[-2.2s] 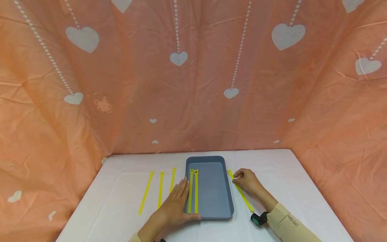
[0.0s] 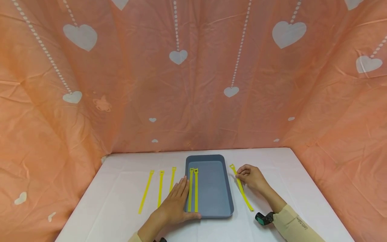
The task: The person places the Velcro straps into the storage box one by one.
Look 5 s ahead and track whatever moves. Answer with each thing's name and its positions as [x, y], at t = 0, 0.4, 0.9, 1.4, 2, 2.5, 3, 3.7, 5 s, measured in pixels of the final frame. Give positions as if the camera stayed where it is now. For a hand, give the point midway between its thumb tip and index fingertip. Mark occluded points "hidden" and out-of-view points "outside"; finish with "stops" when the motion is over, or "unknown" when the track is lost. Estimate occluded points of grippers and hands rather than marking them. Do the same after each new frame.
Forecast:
yellow Velcro strap: [241, 188] [242, 185] [239, 178] [235, 172] [221, 176] [213, 179] [207, 183] [204, 186] [202, 187]
right hand: [235, 176] [236, 172] [235, 163] [231, 158] [218, 161] [210, 166] [204, 169] [201, 174] [201, 177]

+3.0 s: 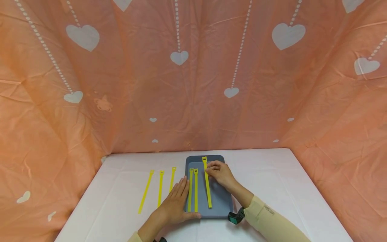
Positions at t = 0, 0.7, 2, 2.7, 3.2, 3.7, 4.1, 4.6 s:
yellow Velcro strap: [207, 183] [204, 186] [202, 187] stops
right hand: [204, 169] [201, 174] [200, 177] [200, 177] [200, 177] [200, 177] [201, 174] [205, 172]

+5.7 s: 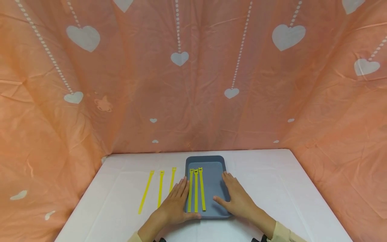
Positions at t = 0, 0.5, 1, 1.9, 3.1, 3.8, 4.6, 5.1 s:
right hand: [216, 186] [217, 192] [216, 195] stops

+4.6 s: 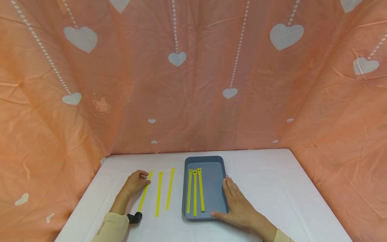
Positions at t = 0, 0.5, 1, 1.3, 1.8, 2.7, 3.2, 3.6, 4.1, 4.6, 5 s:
yellow Velcro strap: [144, 194] [144, 192] [143, 191] [143, 190] [143, 192] [150, 175] [156, 171] [162, 172] [172, 172] [182, 173] [190, 175]
left hand: [146, 179] [147, 179] [146, 180] [146, 180] [147, 181] [149, 166] [154, 164] [161, 163] [171, 163] [181, 163] [188, 163]

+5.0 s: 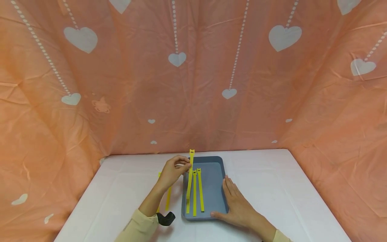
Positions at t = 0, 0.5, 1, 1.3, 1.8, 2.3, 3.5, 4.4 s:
yellow Velcro strap: [190, 175] [201, 177] [211, 178] [213, 180] [216, 182] [218, 186] [218, 189] [218, 189]
left hand: [188, 164] [199, 165] [208, 166] [210, 167] [213, 171] [214, 175] [215, 178] [212, 173]

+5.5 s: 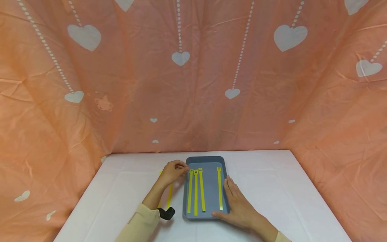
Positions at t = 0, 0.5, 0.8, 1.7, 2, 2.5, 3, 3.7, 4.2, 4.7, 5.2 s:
yellow Velcro strap: [160, 204] [160, 204] [160, 204] [160, 193] [160, 194] [161, 193] [159, 193] [158, 192] [158, 191] [159, 188] [159, 185]
left hand: [185, 169] [171, 168] [164, 171] [158, 179] [158, 181] [158, 182] [158, 183] [158, 183] [157, 182] [158, 178] [158, 172]

